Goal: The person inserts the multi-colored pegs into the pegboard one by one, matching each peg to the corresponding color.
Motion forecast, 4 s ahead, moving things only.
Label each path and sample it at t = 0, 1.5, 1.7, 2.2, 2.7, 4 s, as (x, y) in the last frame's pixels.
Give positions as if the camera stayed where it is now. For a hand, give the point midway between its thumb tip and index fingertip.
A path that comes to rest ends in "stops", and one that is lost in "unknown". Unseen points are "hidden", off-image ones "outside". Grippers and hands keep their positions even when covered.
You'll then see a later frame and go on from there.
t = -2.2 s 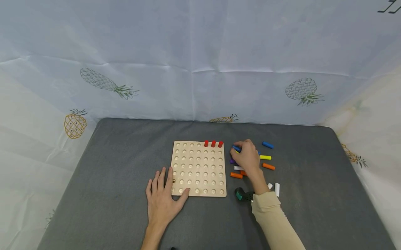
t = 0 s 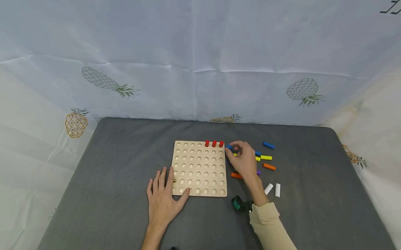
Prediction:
blue peg: (230, 147) (213, 147) (212, 147) (209, 147) stops
right hand: (228, 149) (211, 149) (209, 148) (206, 149) stops

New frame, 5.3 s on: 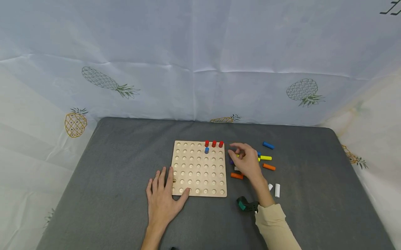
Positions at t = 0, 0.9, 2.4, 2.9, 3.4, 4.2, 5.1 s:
blue peg: (259, 154) (259, 154) (254, 152) (254, 151) (253, 150) (244, 148) (228, 148)
right hand: (230, 150) (249, 150) (253, 152) (252, 151) (252, 150) (243, 149) (227, 151)

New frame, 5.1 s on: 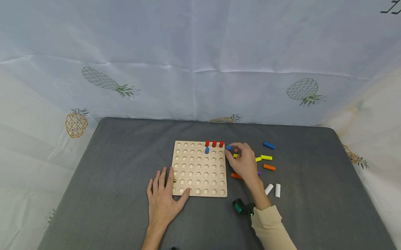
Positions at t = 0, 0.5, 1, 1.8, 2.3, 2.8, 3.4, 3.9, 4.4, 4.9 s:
blue peg: (229, 148) (219, 148) (216, 150) stops
right hand: (227, 151) (217, 150) (214, 152) (213, 152) (214, 152) (225, 151) (239, 149) (251, 148) (263, 145) (268, 147)

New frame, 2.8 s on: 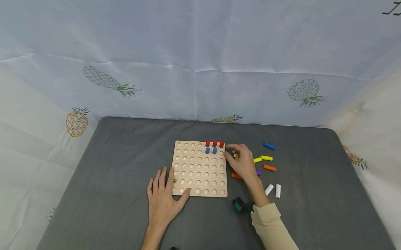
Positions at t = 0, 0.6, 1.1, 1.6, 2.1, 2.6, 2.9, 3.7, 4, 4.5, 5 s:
blue peg: (269, 146) (269, 146) (269, 146) (269, 146) (269, 148) (270, 150) (269, 150) (262, 147) (258, 146) (250, 145) (241, 145)
right hand: (226, 151) (239, 149) (251, 148) (263, 145) (268, 148) (268, 149) (269, 149) (262, 147) (258, 148) (249, 148) (239, 147)

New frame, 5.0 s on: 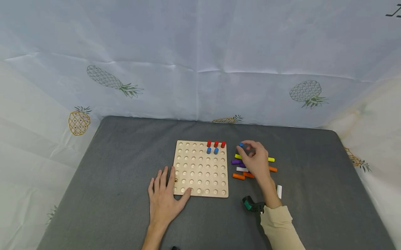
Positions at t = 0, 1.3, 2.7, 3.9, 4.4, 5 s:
blue peg: (242, 146) (225, 149) stops
right hand: (240, 148) (223, 151) (225, 153) (238, 156) stops

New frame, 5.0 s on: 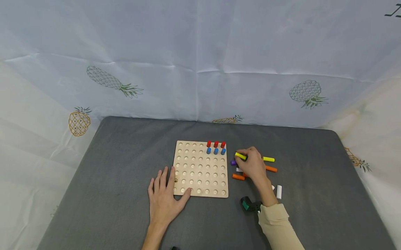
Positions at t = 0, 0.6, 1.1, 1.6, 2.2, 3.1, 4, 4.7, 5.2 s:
yellow peg: (241, 156) (240, 155) (239, 155) (235, 154) (227, 155) (215, 155) (209, 156) stops
right hand: (238, 156) (237, 155) (237, 156) (234, 157) (226, 158) (213, 158) (207, 159) stops

